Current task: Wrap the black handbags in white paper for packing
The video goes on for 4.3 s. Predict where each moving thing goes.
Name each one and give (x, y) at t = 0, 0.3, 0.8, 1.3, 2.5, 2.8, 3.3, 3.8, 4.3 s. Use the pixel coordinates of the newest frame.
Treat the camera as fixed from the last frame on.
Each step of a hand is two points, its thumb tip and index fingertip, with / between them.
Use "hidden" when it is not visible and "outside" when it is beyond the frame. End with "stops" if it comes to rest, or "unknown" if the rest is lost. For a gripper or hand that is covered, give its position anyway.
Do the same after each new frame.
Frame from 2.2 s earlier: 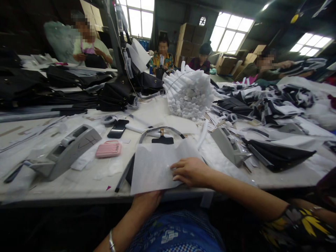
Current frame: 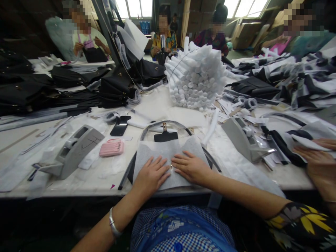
black handbag: (169, 162) (169, 162) (169, 162) (169, 154) (169, 158) (169, 158) (168, 158) (167, 159) (166, 160)
white wrapping paper sheet: (169, 161) (168, 161) (167, 155) (168, 149) (176, 165) (178, 167) (178, 166) (178, 166) (177, 169)
left hand: (168, 174)/(170, 167) (165, 180)/(168, 161) (156, 166)/(160, 155) (158, 148)/(158, 147) (171, 175)/(172, 156) (171, 175)/(172, 157) (172, 179)/(173, 157) (172, 178)/(171, 156) (172, 177)/(167, 160)
right hand: (177, 171)/(170, 164) (179, 175)/(170, 159) (180, 168)/(175, 147) (182, 143)/(180, 144) (179, 146)/(170, 140) (176, 155)/(170, 142) (172, 142)/(169, 137) (169, 140)/(162, 135) (174, 163)/(168, 164)

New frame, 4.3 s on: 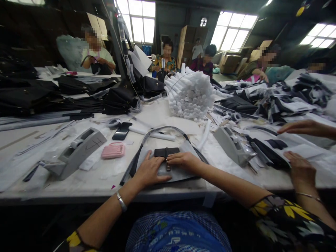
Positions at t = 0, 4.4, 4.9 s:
left hand: (171, 178)/(166, 162) (166, 179)/(171, 170) unknown

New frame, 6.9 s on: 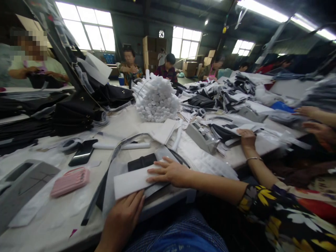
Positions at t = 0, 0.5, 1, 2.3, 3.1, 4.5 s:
white wrapping paper sheet: (118, 172) (118, 172) (118, 172) (118, 172) (115, 183) (119, 175)
white rectangular foam pad: (135, 181) (142, 180) (148, 179) (148, 175) (149, 172) (144, 179)
white foam roll: (177, 138) (177, 138) (177, 138) outside hidden hidden

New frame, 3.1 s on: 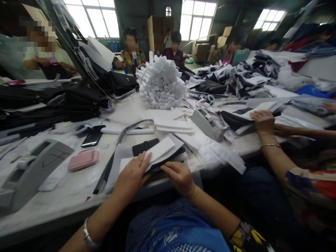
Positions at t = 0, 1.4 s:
white rectangular foam pad: (152, 154) (148, 160)
left hand: (150, 173)/(150, 155) (148, 170)/(162, 155)
right hand: (167, 170)/(160, 169) (184, 114)/(173, 108)

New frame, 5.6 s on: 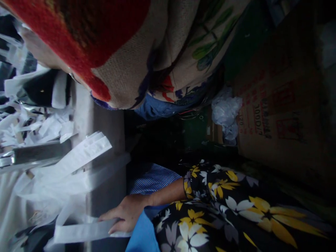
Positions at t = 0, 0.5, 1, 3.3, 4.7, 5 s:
translucent white paper strip: (87, 231) (72, 234) hidden (56, 187) (42, 251) (79, 230)
right hand: (105, 239)/(94, 222) (87, 240)/(59, 222) unknown

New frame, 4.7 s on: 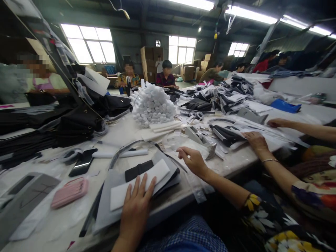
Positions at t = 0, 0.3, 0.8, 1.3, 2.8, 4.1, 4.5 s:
black handbag: (139, 182) (139, 182) (135, 183) (134, 180) (118, 163) (130, 171) (126, 188)
white wrapping paper sheet: (111, 190) (111, 190) (106, 195) (98, 206) hidden (93, 197) (91, 202)
white rectangular foam pad: (141, 183) (140, 184) (133, 187) (120, 190) hidden (104, 188) (122, 192)
white foam roll: hidden hidden hidden (158, 173) (118, 164) (140, 170) (160, 188)
translucent white paper strip: (193, 181) (195, 194) (197, 194) (198, 193) (166, 185) (152, 223) (160, 219)
left hand: (147, 194)/(155, 179) (148, 193)/(156, 178) (146, 196)/(153, 179) (142, 190)/(142, 175) (120, 178)/(101, 164) (129, 185)/(124, 168) (137, 201)/(148, 186)
right hand: (179, 150)/(176, 154) (177, 175)/(179, 179) (166, 173)/(164, 174) (172, 165)/(170, 167) (154, 164)/(152, 159) (149, 207)/(142, 189) (166, 210)/(162, 212)

